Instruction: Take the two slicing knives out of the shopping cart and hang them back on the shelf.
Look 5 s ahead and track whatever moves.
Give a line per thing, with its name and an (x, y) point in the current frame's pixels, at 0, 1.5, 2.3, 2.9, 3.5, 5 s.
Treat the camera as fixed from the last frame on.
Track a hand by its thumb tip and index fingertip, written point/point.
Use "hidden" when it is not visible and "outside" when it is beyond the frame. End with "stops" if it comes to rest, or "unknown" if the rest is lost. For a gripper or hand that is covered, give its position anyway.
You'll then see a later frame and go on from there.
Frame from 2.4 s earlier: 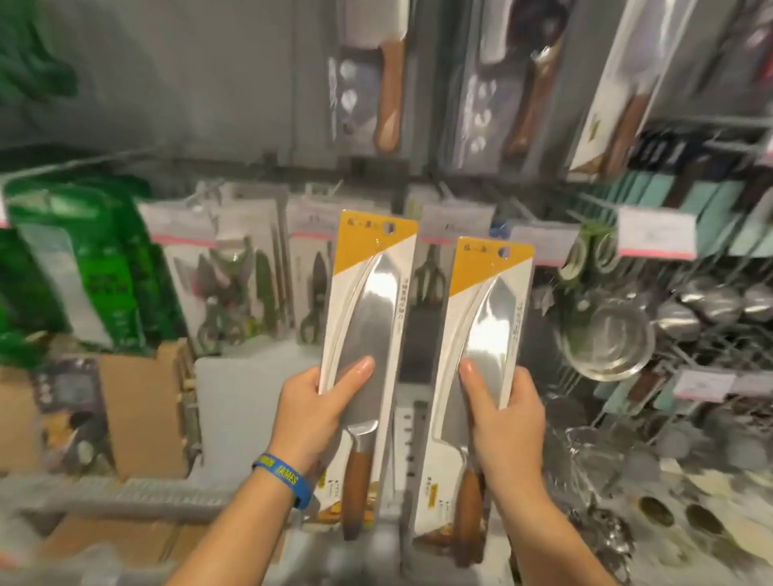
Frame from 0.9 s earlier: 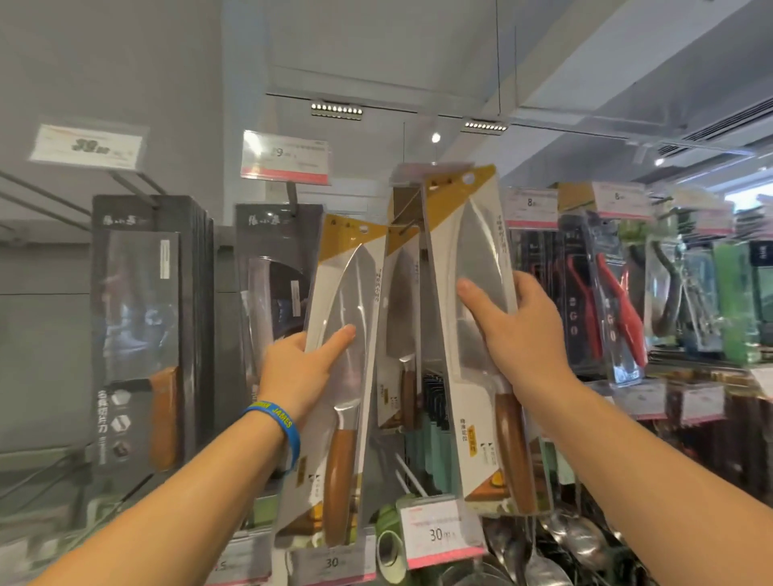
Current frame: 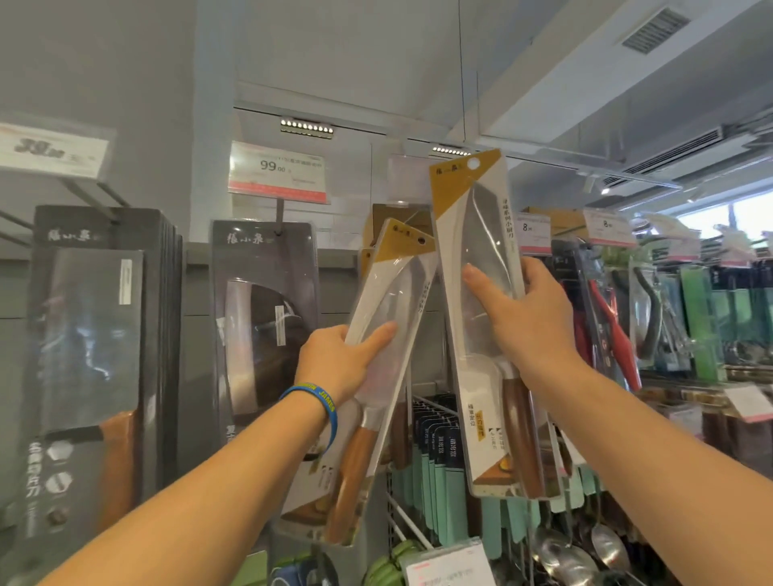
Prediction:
wood-handled knife in yellow-white pack: (366, 381) (426, 385) (417, 396) (394, 390) (405, 391) (415, 377)
wood-handled knife in yellow-white pack: (489, 329) (505, 347) (509, 356) (510, 359) (503, 358) (462, 391)
price tag holder with 49 label: (414, 179) (433, 182) (432, 181) (432, 184) (428, 184) (433, 200)
left hand: (391, 319)/(373, 350) (383, 309)/(365, 351) (399, 317)/(371, 361) (377, 311)/(348, 356) (384, 309)/(360, 355) (416, 195)/(405, 203)
right hand: (470, 265)/(494, 257) (487, 285)/(495, 277) (491, 286)/(508, 282) (490, 294)/(507, 293) (483, 292)/(497, 290) (446, 320)/(461, 314)

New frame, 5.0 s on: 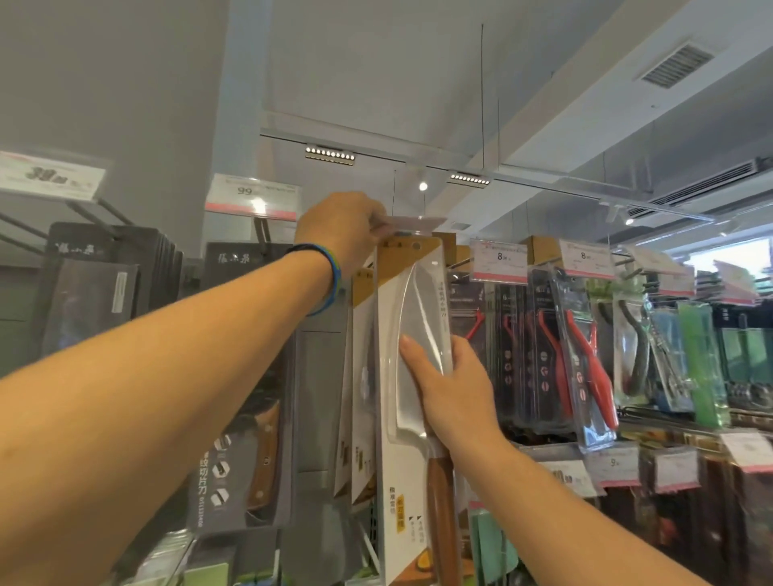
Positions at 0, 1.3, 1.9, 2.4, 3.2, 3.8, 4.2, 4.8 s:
wood-handled knife in yellow-white pack: (417, 411) (384, 423) (386, 423) (408, 417) (390, 422) (400, 416) (398, 427) (400, 420)
right hand: (405, 339)/(423, 335) (380, 337)/(396, 357) (399, 338)/(400, 363) (392, 326)/(412, 342) (371, 332)/(385, 357) (390, 327)/(397, 347) (387, 335)/(397, 361) (397, 334)/(406, 355)

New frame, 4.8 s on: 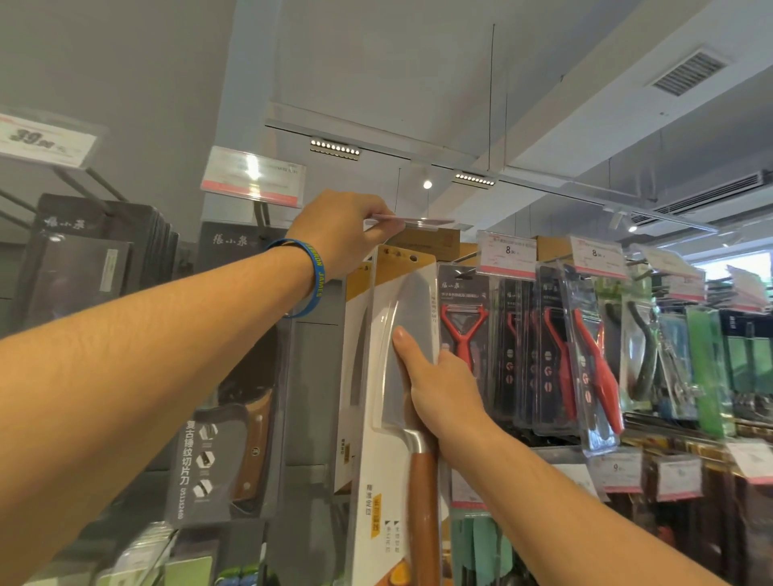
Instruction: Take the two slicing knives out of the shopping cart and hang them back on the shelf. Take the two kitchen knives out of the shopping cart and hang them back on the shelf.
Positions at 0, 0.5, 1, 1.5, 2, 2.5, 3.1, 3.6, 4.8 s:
wood-handled knife in yellow-white pack: (400, 418) (401, 411) (409, 410) (419, 400) (404, 403) (392, 407) (364, 399) (364, 369) hidden
price tag holder with 49 label: (419, 221) (414, 223) (412, 223) (413, 217) (419, 206) (415, 210) (416, 219) (400, 241) hidden
left hand: (402, 217)/(390, 214) (410, 218)/(391, 217) (409, 218)/(392, 215) (407, 208)/(388, 216) (401, 198)/(388, 207) (393, 205)/(377, 219) (401, 215)/(385, 226) (352, 371)/(358, 364) unknown
right hand: (400, 327)/(407, 351) (396, 321)/(407, 345) (401, 320)/(410, 342) (400, 311)/(404, 336) (374, 310)/(387, 333) (386, 326)/(389, 341) (361, 325)/(377, 355) (374, 366)/(387, 353) unknown

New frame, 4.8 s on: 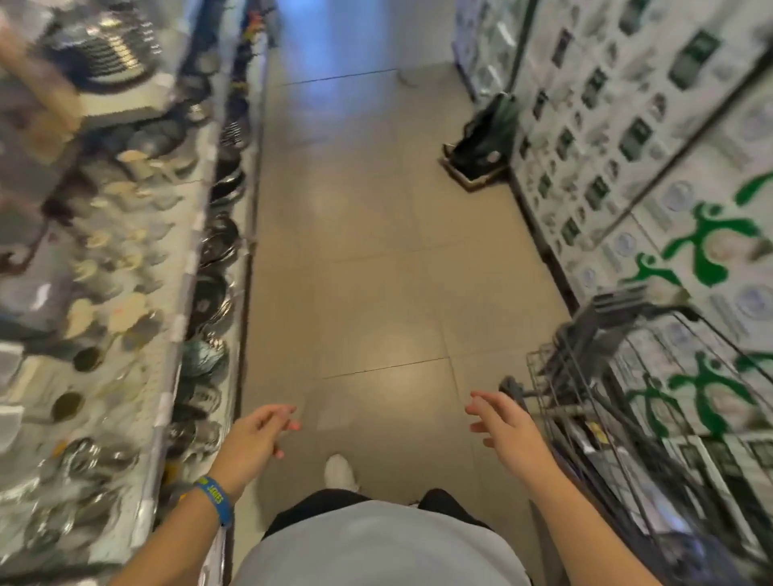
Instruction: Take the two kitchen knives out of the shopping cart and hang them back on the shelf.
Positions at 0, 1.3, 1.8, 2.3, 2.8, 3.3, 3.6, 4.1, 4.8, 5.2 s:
steel cleaver in black pack: hidden (707, 491) (667, 508) (658, 507) (657, 496) outside outside outside outside outside
steel cleaver in black pack: hidden hidden (709, 518) (699, 517) (710, 533) outside outside outside outside hidden
left hand: (284, 409)/(297, 409) (585, 378)/(593, 392) (636, 420)/(644, 437) (646, 409)/(651, 424) (662, 407)/(656, 419) outside outside outside outside unknown
right hand: (478, 398)/(469, 393) (706, 565)/(691, 553) (732, 560)/outside (707, 571)/outside (699, 560)/(707, 583) outside outside unknown

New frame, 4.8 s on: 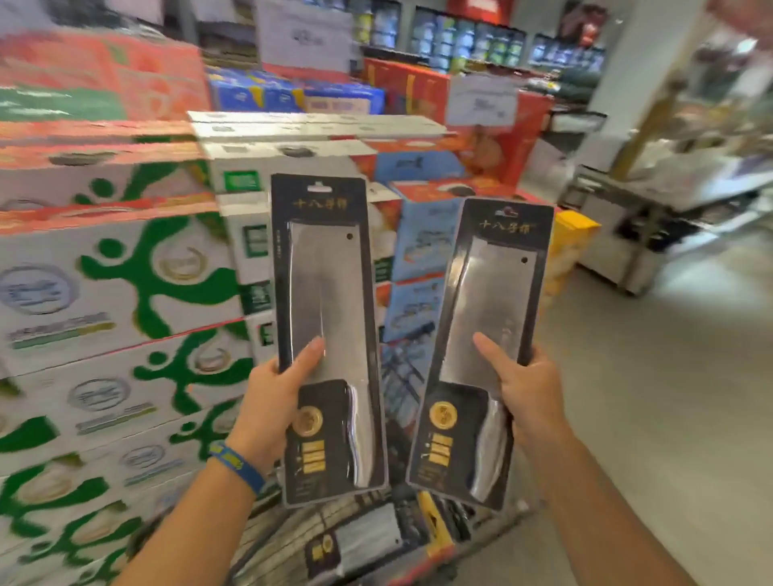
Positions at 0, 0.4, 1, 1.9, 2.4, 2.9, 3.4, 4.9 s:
steel cleaver in black pack: (329, 338) (549, 404) outside outside outside hidden hidden hidden
steel cleaver in black pack: (481, 350) (735, 465) outside outside hidden hidden hidden hidden
left hand: (322, 345)/(325, 351) (572, 397)/(553, 389) outside outside outside unknown
right hand: (474, 339)/(491, 334) (766, 452)/(748, 458) outside outside unknown

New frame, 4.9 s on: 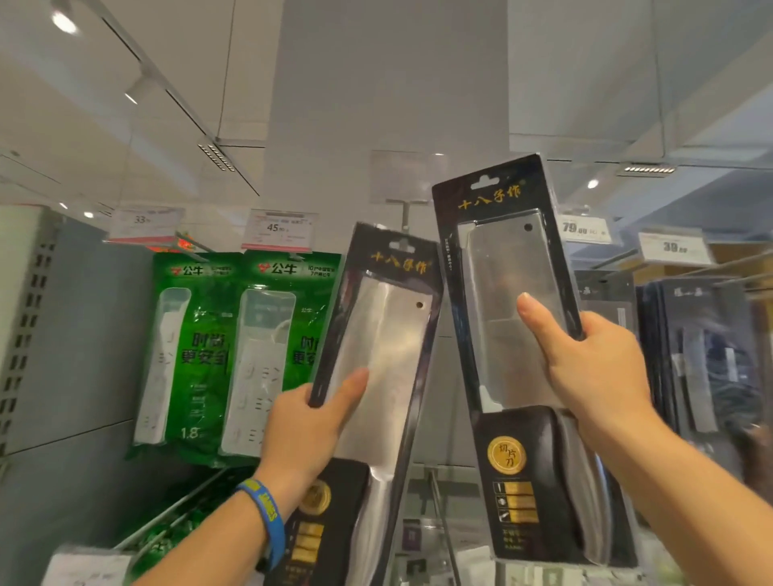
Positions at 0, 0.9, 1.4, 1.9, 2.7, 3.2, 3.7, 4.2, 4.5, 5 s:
steel cleaver in black pack: (366, 405) (335, 408) (337, 421) (359, 414) (345, 392) stops
steel cleaver in black pack: (529, 362) (518, 375) (520, 378) (509, 383) (486, 402) (444, 427) (395, 448) (412, 424) (423, 426) (396, 429)
blank clear price tag holder: (407, 176) (407, 176) (407, 176) (407, 176) (407, 176) (422, 201) (415, 200) (412, 206) stops
left hand: (365, 371)/(349, 406) (351, 354)/(346, 385) (362, 356)/(354, 382) (372, 353)/(357, 381) (375, 292)/(362, 270) (402, 194)/(410, 193) (384, 195)/(398, 190) (383, 201)/(396, 195) stops
right hand: (528, 297)/(565, 357) (511, 299)/(558, 357) (513, 301)/(568, 364) (502, 303)/(548, 364) (480, 311)/(507, 340) (444, 351)/(472, 375) (400, 374)/(433, 427) (417, 355)/(457, 390) (434, 354)/(456, 402) (399, 359)/(423, 390)

